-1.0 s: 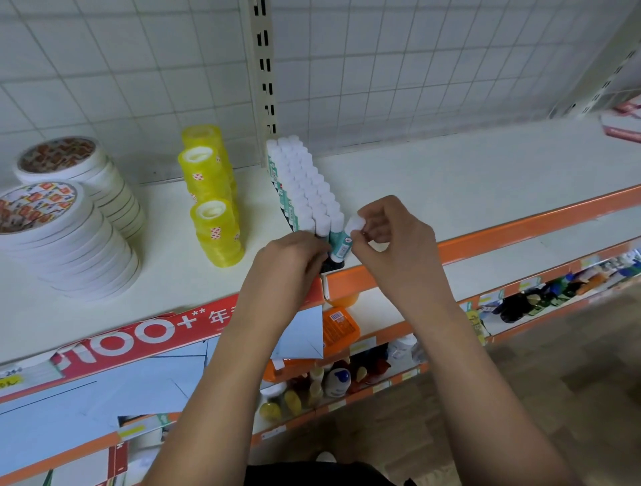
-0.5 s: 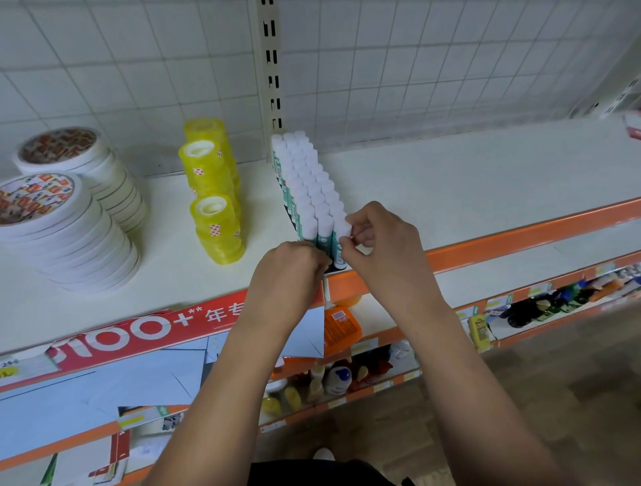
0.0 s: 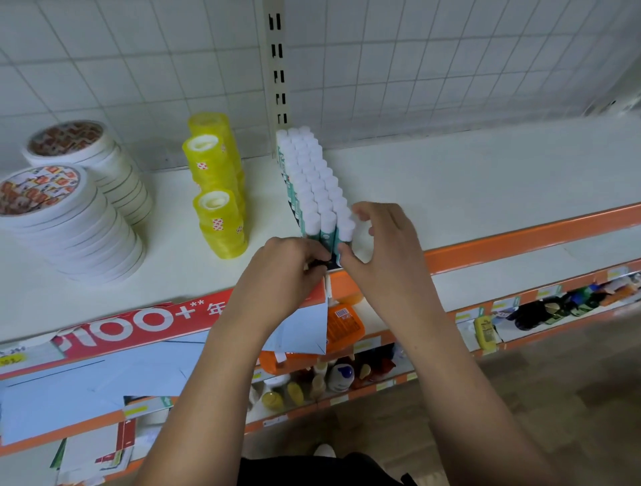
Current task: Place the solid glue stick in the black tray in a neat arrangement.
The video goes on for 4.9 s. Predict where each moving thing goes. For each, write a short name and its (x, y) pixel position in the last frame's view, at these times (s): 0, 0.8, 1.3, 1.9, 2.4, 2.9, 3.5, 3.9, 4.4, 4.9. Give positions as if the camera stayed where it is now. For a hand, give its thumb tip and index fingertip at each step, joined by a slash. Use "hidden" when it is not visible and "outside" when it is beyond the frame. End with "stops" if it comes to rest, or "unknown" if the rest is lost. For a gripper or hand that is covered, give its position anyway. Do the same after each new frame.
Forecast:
white tape roll with patterned core: hidden outside outside outside outside outside outside outside outside (17, 190)
left hand: (318, 265)/(329, 260) outside outside outside outside outside outside outside outside outside
right hand: (345, 243)/(352, 212) outside outside outside outside outside outside outside outside outside/(3, 153)

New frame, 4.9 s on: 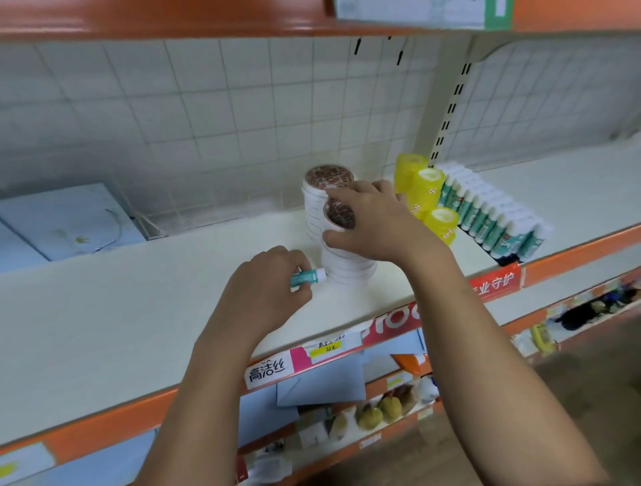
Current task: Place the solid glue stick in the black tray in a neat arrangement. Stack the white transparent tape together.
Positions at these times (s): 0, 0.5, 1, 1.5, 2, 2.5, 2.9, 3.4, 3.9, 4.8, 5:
white and green glue stick: (306, 278) (348, 304) (433, 297) (495, 262) (516, 247) (531, 240) (531, 241) (529, 239) (524, 243) stops
left hand: (307, 281)/(311, 270) (356, 308)/(359, 293) (441, 302)/(442, 287) (499, 264)/(503, 253) (515, 251)/(522, 227) (528, 246)/(540, 221) (529, 242)/(535, 220) (528, 246)/(530, 221) (515, 246)/(507, 232) (354, 233)/(336, 208) (342, 236)/(319, 211)
right hand: (322, 235)/(327, 189) (374, 291)/(377, 279) (455, 286)/(453, 293) (519, 252)/(523, 263) (540, 247)/(547, 241) (533, 244)/(531, 246) (531, 243)/(531, 246) (532, 244)/(532, 247) (553, 236)/(550, 224) (375, 238)/(384, 211) (365, 239)/(369, 216)

